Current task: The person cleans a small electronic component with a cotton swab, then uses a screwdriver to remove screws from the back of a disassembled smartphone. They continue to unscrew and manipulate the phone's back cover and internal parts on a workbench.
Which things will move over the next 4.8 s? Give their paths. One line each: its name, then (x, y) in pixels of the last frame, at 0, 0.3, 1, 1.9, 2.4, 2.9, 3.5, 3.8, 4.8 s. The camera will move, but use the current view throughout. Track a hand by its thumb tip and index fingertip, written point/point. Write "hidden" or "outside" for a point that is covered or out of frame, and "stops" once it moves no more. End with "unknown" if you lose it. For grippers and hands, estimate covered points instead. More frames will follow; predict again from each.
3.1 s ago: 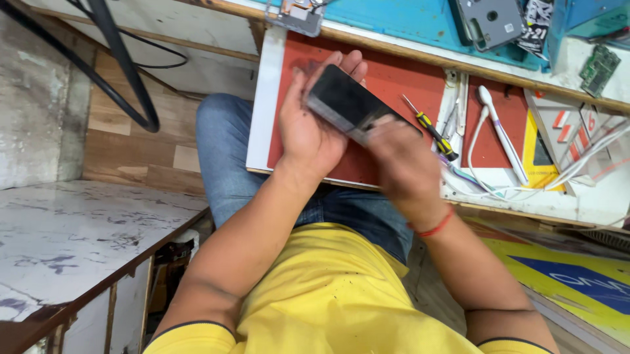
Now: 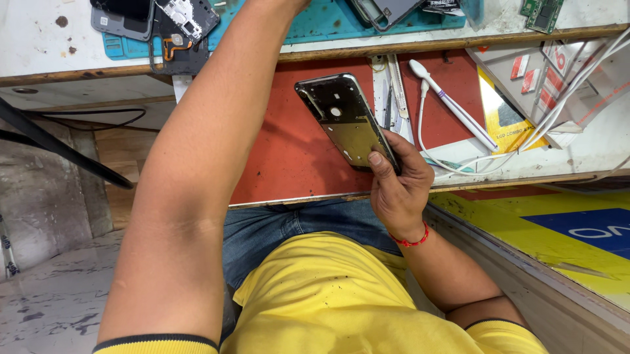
smartphone with exposed back: (346, 122) (347, 123) (269, 114) (265, 99) (261, 135) (255, 134) (266, 135) (258, 134) (258, 136)
yellow and black screwdriver: (322, 136) (322, 136) (322, 136) (322, 136) (322, 136) (322, 136) (359, 128) (324, 144) (299, 149)
right hand: (375, 156)/(383, 133) (377, 152)/(377, 128) (367, 127)/(338, 105) (405, 50)/(374, 36) (302, 69)/(304, 55) (322, 106)/(326, 87) (383, 137)/(397, 130) (355, 146)/(360, 141) (323, 146)/(330, 144)

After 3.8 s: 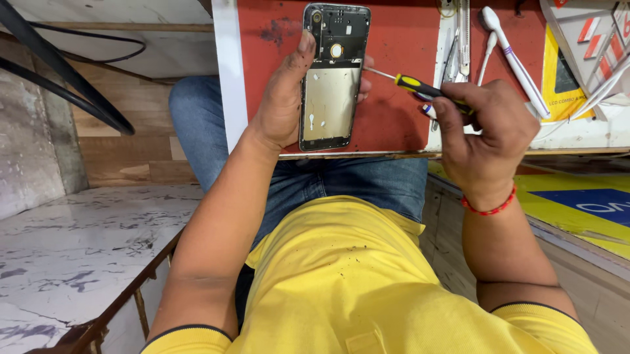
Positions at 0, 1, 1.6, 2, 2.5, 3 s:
smartphone with exposed back: (334, 78) (337, 79) (339, 79) (340, 78) (377, 34) (369, 29)
yellow and black screwdriver: (423, 89) (407, 89) (412, 76) (425, 79) (483, 77) (482, 84)
left hand: (301, 36)/(355, 44) (303, 45)/(362, 54) (303, 48)/(365, 59) (313, 65)/(361, 61) (343, 80)/(357, 31) (333, 70)/(356, 19)
right hand: (443, 98)/(451, 93) (415, 93)/(428, 90) (411, 86)/(424, 72) (426, 88)/(435, 78) (483, 92)/(488, 89) (484, 103)/(489, 94)

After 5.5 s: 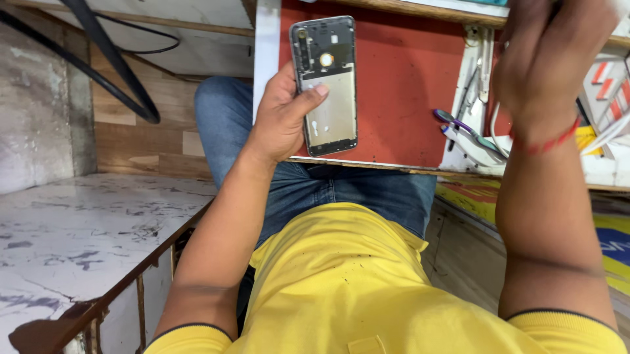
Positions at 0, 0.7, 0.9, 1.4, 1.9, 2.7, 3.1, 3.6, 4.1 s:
smartphone with exposed back: (327, 86) (330, 88) (333, 89) (342, 103) (349, 118) stops
yellow and black screwdriver: hidden (388, 62) (387, 56) (415, 74) (421, 91) (430, 86) (435, 88) (433, 89) (446, 103)
left hand: (323, 88)/(326, 65) (328, 93)/(331, 61) (331, 96)/(334, 62) (338, 84)/(351, 35) (345, 52)/(384, 59) (349, 54)/(387, 61) (350, 54)/(386, 63) (351, 59)/(384, 65) (368, 103)/(379, 60)

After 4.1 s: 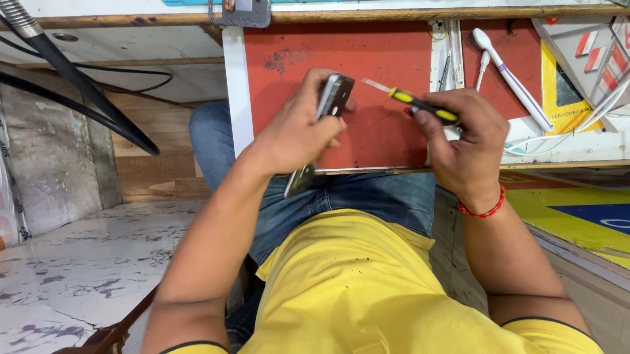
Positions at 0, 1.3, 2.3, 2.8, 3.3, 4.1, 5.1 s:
smartphone with exposed back: (321, 132) (321, 113) (326, 114) (330, 114) (330, 117) (329, 117) (329, 134)
yellow and black screwdriver: (415, 102) (398, 102) (395, 98) (403, 86) (404, 90) (410, 99) (413, 97)
left hand: (336, 113)/(342, 69) (322, 99)/(326, 75) (329, 103)/(330, 68) (332, 104)/(332, 68) (333, 103)/(332, 68) (337, 117)/(338, 79) (339, 155)/(382, 121)
right hand: (426, 110)/(435, 103) (406, 113)/(414, 104) (401, 106)/(408, 97) (409, 95)/(416, 87) (407, 98)/(422, 89) (414, 107)/(428, 97) (404, 101)/(375, 103)

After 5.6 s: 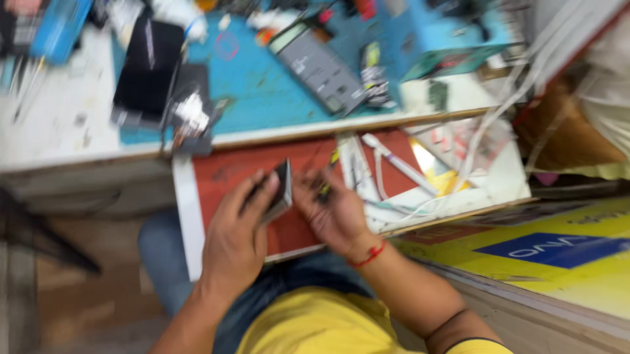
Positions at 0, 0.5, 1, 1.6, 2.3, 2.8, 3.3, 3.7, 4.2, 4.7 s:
smartphone with exposed back: (270, 197) (254, 202) (249, 204) (248, 204) (247, 205) (251, 198) stops
yellow and black screwdriver: (329, 172) (320, 174) (330, 171) (312, 177) (308, 178) (287, 180) (282, 179) (276, 182) (276, 182) (283, 179)
left hand: (261, 217)/(274, 176) (259, 200)/(249, 171) (276, 219)/(242, 173) (276, 219)/(243, 173) (276, 218)/(244, 172) (272, 214)/(248, 172) stops
right hand: (326, 168)/(312, 174) (327, 179)/(305, 186) (336, 170)/(349, 159) (314, 175)/(326, 172) (311, 176)/(321, 173) (292, 185)/(292, 175) (288, 182)/(284, 172) (281, 184)/(277, 171) (284, 181)/(279, 170) (286, 177)/(285, 165)

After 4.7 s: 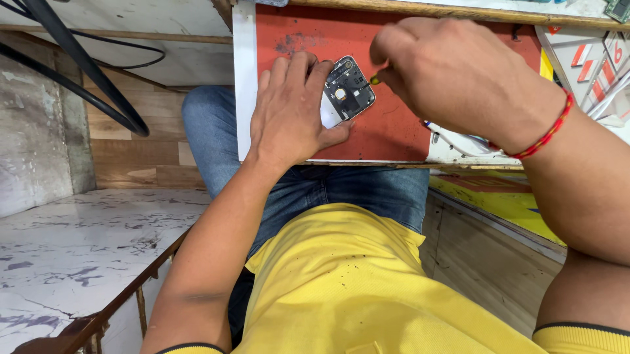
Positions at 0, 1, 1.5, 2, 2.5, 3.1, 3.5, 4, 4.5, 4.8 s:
smartphone with exposed back: (327, 101) (323, 73) (319, 69) (344, 104) (343, 112) (320, 93) stops
yellow and black screwdriver: (379, 79) (453, 100) (471, 103) (448, 104) (445, 102) (441, 116) (439, 109) (427, 110) (407, 90) (408, 95)
left hand: (345, 129)/(329, 65) (307, 107)/(314, 80) (299, 93)/(308, 71) (329, 127)/(330, 108) (328, 135)/(331, 117) (350, 143)/(320, 103) (357, 176)/(362, 122) (349, 163)/(353, 125) (367, 149)/(357, 116) (357, 160)/(359, 117)
right hand: (383, 77)/(387, 59) (454, 102)/(475, 107) (466, 102)/(496, 107) (443, 96)/(443, 82) (426, 84)/(441, 75) (432, 114)/(479, 108) (425, 105)/(479, 100) (411, 110)/(460, 108) (397, 93)/(439, 81) (403, 99)/(422, 89)

